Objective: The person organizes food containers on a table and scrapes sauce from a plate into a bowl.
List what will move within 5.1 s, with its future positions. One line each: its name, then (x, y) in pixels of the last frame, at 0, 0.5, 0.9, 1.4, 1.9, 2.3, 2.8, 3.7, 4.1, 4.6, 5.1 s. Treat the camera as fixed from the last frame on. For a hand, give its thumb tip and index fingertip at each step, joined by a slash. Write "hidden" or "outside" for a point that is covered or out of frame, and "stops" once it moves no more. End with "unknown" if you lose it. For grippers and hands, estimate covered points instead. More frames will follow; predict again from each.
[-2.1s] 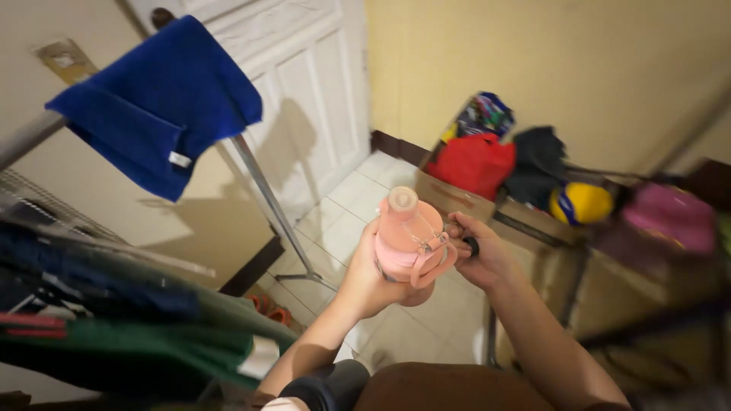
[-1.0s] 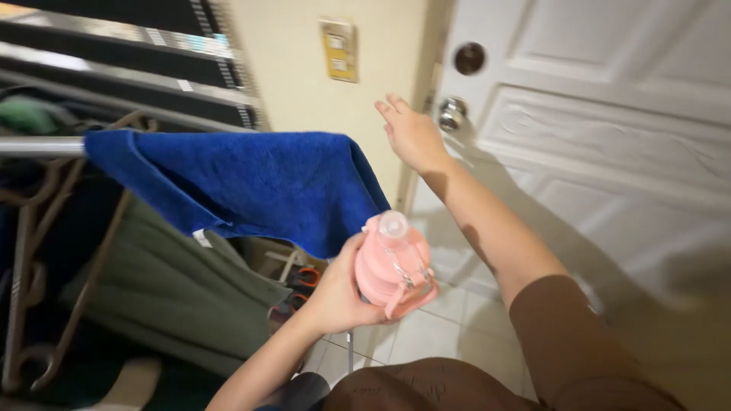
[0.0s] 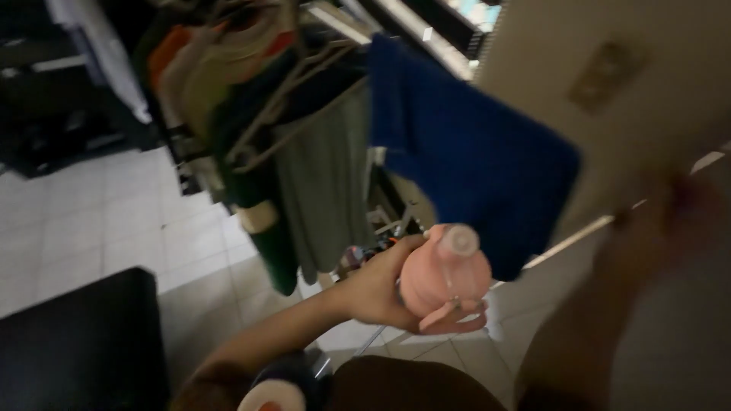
pink water bottle: (447, 280) (195, 271) outside outside outside outside outside outside outside hidden hidden
dark blue bottle with white cap: (286, 385) outside outside outside outside outside outside outside outside outside hidden
small black gadget: hidden hidden (36, 258) hidden hidden hidden hidden hidden hidden outside hidden
left hand: (426, 329)/(435, 239) (166, 328)/(168, 235) outside outside outside outside outside outside outside unknown
right hand: (634, 172)/(650, 167) (243, 239)/(241, 233) (18, 236)/(14, 225) outside outside outside outside outside outside outside unknown

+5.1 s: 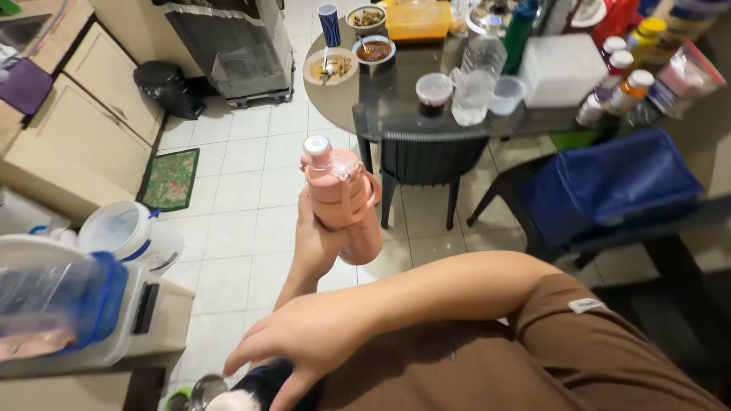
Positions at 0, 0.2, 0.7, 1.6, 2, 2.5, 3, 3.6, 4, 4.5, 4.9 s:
pink water bottle: (342, 200) (326, 133) (354, 28) (442, 6) (455, 9) (458, 18) (456, 25) stops
dark blue bottle with white cap: (257, 388) (247, 259) (303, 49) (466, 14) (470, 20) (475, 35) stops
small black gadget: hidden hidden hidden hidden hidden (466, 51) (456, 56) (445, 61) (438, 64) stops
left hand: (362, 223)/(327, 178) (342, 149)/(316, 115) (355, 38)/(347, 11) (439, 9)/outside (452, 12)/outside (453, 23)/(451, 1) (397, 49)/(400, 47) (345, 45)/(346, 45) (357, 48)/(360, 47) (398, 83)/(403, 82) (409, 92)/(411, 92)
right hand: outside/(234, 375) (276, 271)/(222, 254) (301, 45)/(296, 31) (457, 1)/outside (461, 10)/(486, 4) (479, 35)/(474, 43) (431, 64)/(433, 62) (431, 63)/(439, 59) (394, 51)/(406, 43) (411, 49)/(426, 38) (490, 110)/(493, 120)

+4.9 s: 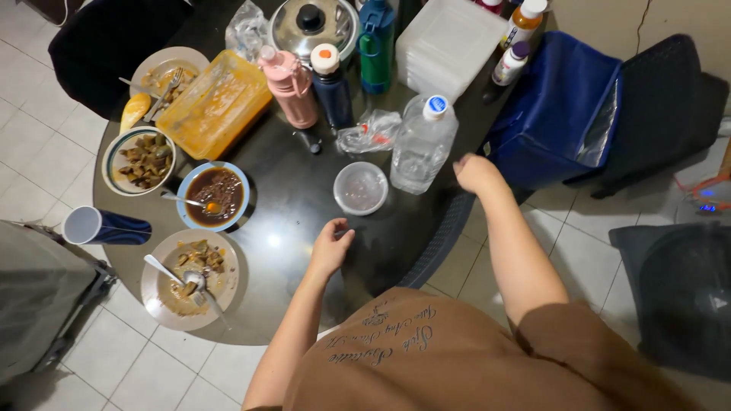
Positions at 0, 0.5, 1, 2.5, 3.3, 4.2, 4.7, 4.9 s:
clear round plastic tub: (442, 117) (464, 115) (425, 205) (242, 313) (269, 261) (269, 261) (279, 249) (287, 250)
clear round plastic tub: (444, 113) (467, 111) (435, 204) (294, 256) (341, 236) (357, 246) stops
light blue shallow bowl: (214, 196) (214, 196) (214, 196) (214, 196) (214, 196) (219, 199) (228, 197) (232, 198)
metal spoon: (192, 202) (192, 202) (192, 202) (192, 202) (192, 202) (196, 204) (205, 200) (210, 200)
left hand: (351, 231)/(344, 220) (369, 221)/(359, 212) (408, 263)/(376, 197) (214, 318)/(233, 289) (255, 270)/(256, 263) (245, 220)/(243, 214) (249, 223)/(246, 217) (252, 225)/(249, 218)
right hand: (453, 165)/(459, 169) (483, 126)/(478, 126) (461, 187)/(460, 192) (310, 240)/(313, 234) (361, 224)/(364, 218) (336, 219)/(342, 212) (295, 224)/(295, 215) (296, 225)/(298, 223)

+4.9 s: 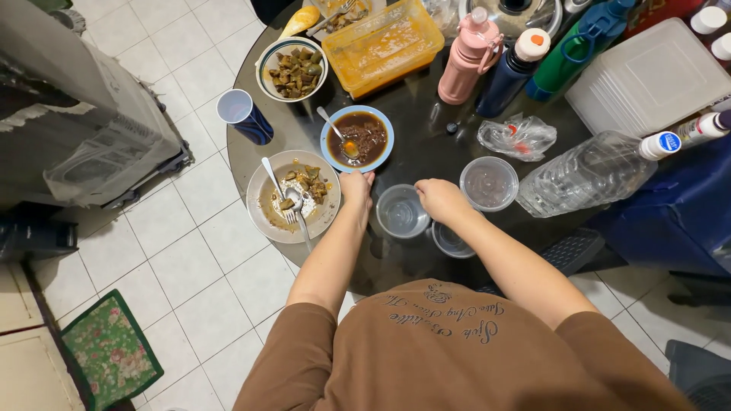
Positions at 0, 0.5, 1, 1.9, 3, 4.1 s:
clear round plastic tub: (403, 211) (413, 217) (337, 259) outside outside outside
light blue shallow bowl: (356, 139) (359, 144) (262, 193) outside outside outside
metal spoon: (337, 132) (338, 132) (237, 182) outside outside outside
left hand: (358, 172)/(357, 164) (354, 179)/(357, 170) (260, 232)/(267, 220) outside outside outside
right hand: (418, 192)/(417, 190) (431, 192)/(427, 190) (355, 213)/(354, 208) (17, 275)/(25, 268) outside outside

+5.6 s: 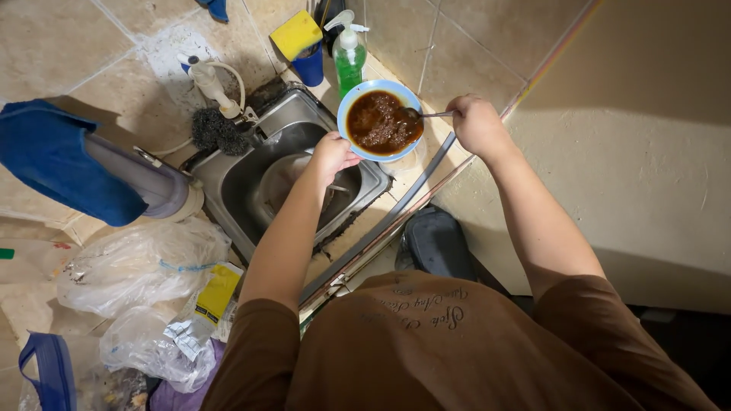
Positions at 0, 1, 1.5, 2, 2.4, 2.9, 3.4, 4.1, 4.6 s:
light blue shallow bowl: (380, 120) (380, 115) (382, 112) (384, 109) (388, 108) (387, 106) (388, 103) (389, 100) (395, 101)
metal spoon: (427, 114) (428, 110) (424, 124) (428, 132) (431, 96) (421, 119) (426, 135) (426, 137) (426, 80)
left hand: (348, 143)/(358, 136) (351, 139)/(359, 131) (351, 136)/(358, 127) (353, 133)/(361, 127) (356, 133)/(365, 126) (355, 133)/(363, 126) (356, 131)/(363, 123) (358, 127)/(365, 121) (362, 126)/(368, 121)
right hand: (459, 114)/(450, 110) (464, 116)/(452, 108) (456, 127)/(449, 122) (461, 131)/(451, 124) (456, 102)/(449, 95) (455, 129)/(447, 122) (464, 142)/(451, 134) (454, 149)/(448, 141) (458, 95)/(454, 90)

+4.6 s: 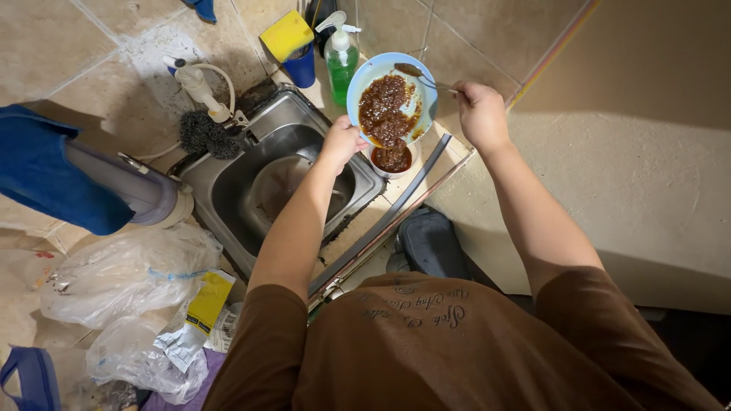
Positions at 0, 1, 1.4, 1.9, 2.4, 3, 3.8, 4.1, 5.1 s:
metal spoon: (425, 79) (432, 102) (430, 126) (432, 140) (434, 127) (409, 119) (405, 100) (411, 124) (444, 93)
right hand: (457, 95)/(453, 89) (460, 112)/(454, 108) (461, 136)/(449, 128) (454, 158)/(449, 150) (460, 149)/(450, 138) (451, 125)/(438, 118) (454, 114)/(441, 106) (453, 122)/(438, 118) (467, 107)/(456, 99)

